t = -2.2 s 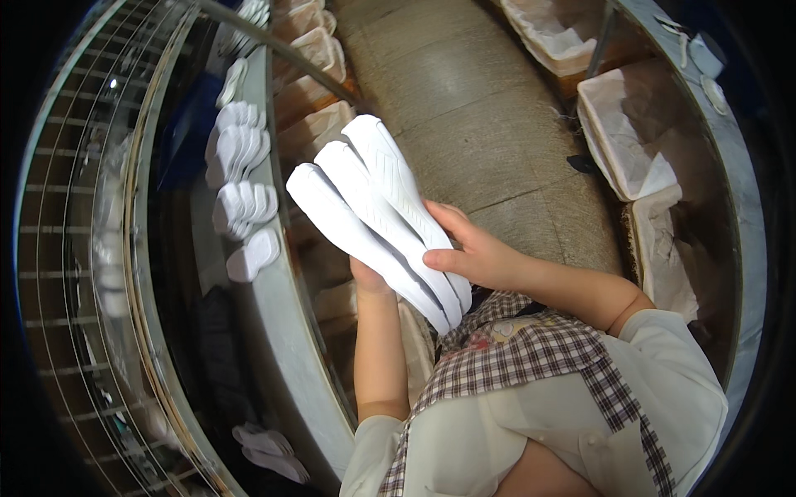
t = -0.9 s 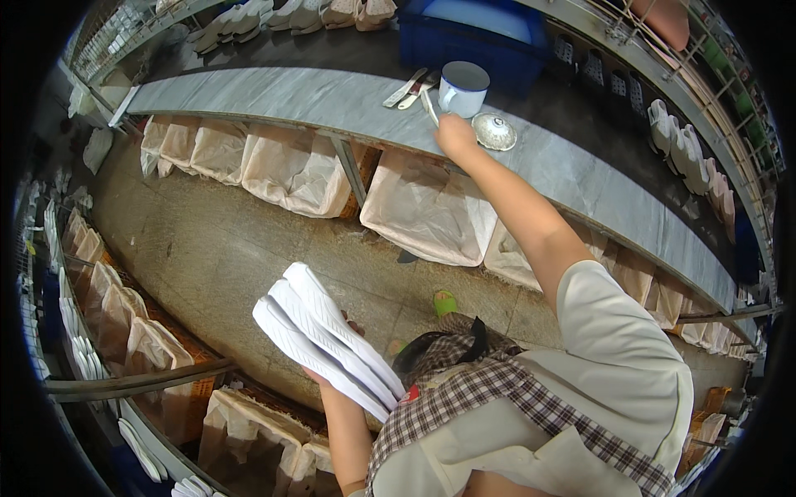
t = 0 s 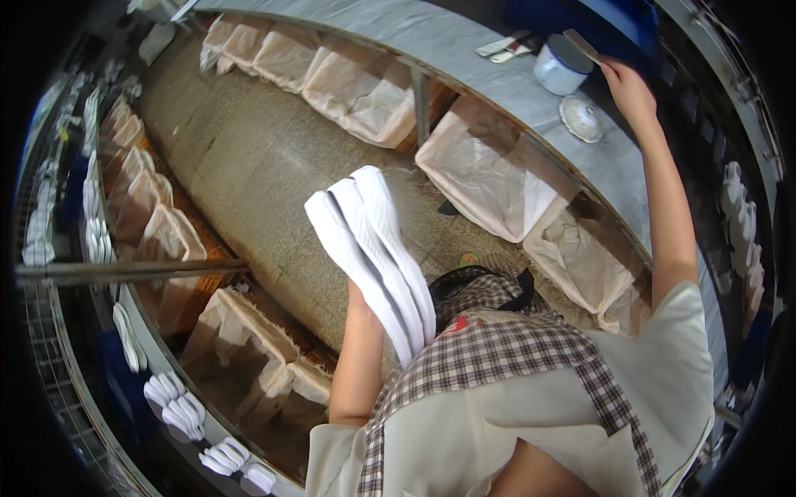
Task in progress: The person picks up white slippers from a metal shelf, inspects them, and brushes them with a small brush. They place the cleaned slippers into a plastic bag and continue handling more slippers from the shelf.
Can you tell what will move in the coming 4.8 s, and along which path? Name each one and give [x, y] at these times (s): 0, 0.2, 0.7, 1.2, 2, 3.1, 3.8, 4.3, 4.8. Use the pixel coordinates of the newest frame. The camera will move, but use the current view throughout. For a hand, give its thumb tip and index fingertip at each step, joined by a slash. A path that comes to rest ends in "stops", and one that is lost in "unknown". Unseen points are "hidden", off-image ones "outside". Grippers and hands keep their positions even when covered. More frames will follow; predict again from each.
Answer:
stack of white slipper soles: [376, 258] [371, 263] [364, 282] [360, 285] [352, 298] [337, 299] [337, 291] [350, 289] [358, 287]
small white brush: [588, 52] [482, 156] [392, 245] [384, 254] [366, 282] [378, 259] [359, 239] [385, 266] [374, 275]
left hand: [351, 235]/[374, 224] [356, 235]/[373, 219] [352, 261]/[364, 243] [342, 261]/[352, 243] [324, 259]/[323, 240] [335, 260]/[307, 242] [320, 267]/[325, 247] [327, 263]/[336, 239] [336, 259]/[348, 238]
right hand: [601, 65]/[597, 59] [515, 176]/[507, 165] [434, 269]/[422, 255] [421, 272]/[409, 257] [412, 288]/[397, 277] [421, 274]/[409, 260] [414, 260]/[399, 242] [409, 267]/[397, 248] [416, 286]/[399, 266]

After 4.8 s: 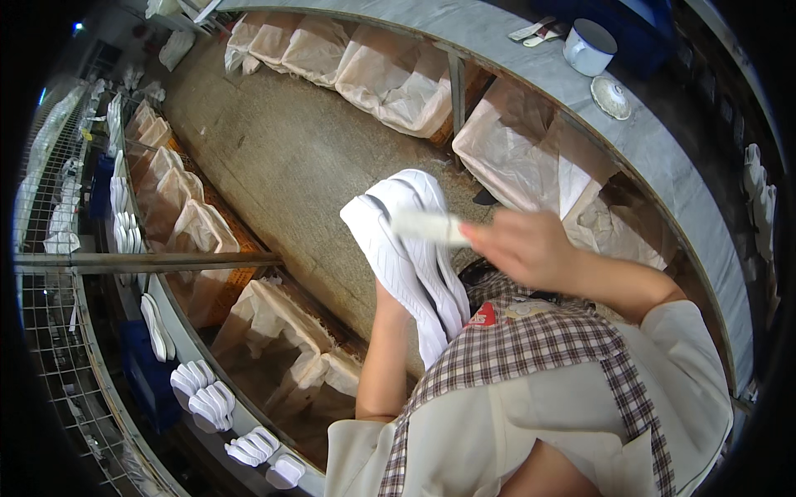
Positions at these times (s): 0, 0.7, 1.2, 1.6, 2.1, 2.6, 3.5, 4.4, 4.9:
stack of white slipper soles: [409, 258] [417, 255] [387, 239] [322, 242] [351, 233] [380, 235] [406, 211] [399, 244] [382, 240]
small white brush: [439, 229] [431, 262] [456, 113] [478, 146] [407, 208] [603, 29] [539, 78] [419, 223] [434, 222]
left hand: [388, 229]/[398, 211] [409, 241]/[392, 218] [368, 218]/[369, 199] [311, 219]/[327, 203] [299, 210]/[311, 177] [368, 201]/[388, 186] [384, 169]/[398, 146] [367, 177]/[382, 162] [354, 178]/[358, 156]
right hand: [476, 245]/[460, 224] [475, 270]/[454, 257] [490, 136]/[481, 125] [510, 171]/[498, 153] [451, 223]/[429, 204] [621, 50]/[622, 52] [572, 101]/[564, 90] [452, 230]/[437, 221] [463, 232]/[450, 219]

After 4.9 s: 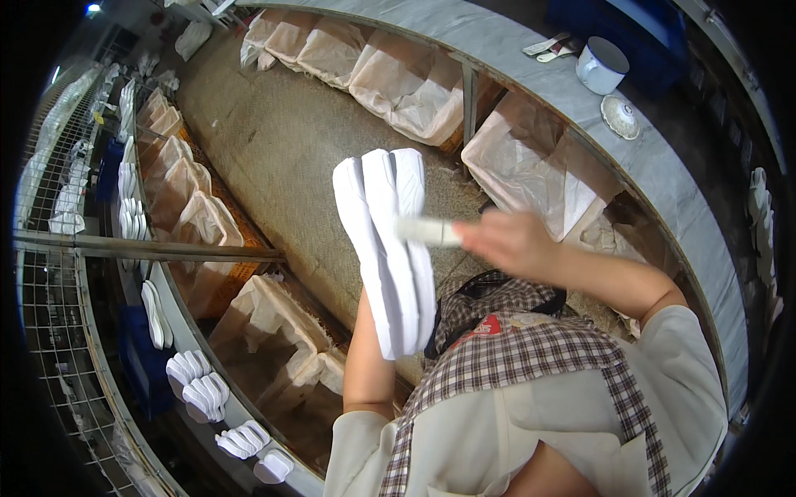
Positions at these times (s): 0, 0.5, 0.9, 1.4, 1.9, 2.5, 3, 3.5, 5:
stack of white slipper soles: [387, 246] [403, 222] [369, 229] [270, 304] [324, 372] [397, 457] outside [269, 481] [273, 478]
small white brush: [438, 232] [583, 76] [575, 76] [578, 86] [578, 86] [578, 86] hidden hidden hidden
stack of dark gray slipper soles: hidden hidden hidden hidden outside outside outside outside [398, 484]
left hand: [363, 184]/[368, 162] [414, 257]/[343, 192] [387, 262]/[310, 208] [269, 286]/[273, 261] [312, 371]/[321, 337] [410, 448]/[366, 427] outside/[292, 492] [259, 477]/[271, 462] outside
right hand: [466, 244]/[454, 230] [581, 85]/[576, 86] [587, 94]/[584, 85] [454, 226]/[453, 213] [377, 363]/[372, 330] [387, 428]/[378, 412] [345, 483]/[331, 472] [420, 442]/[417, 437] outside

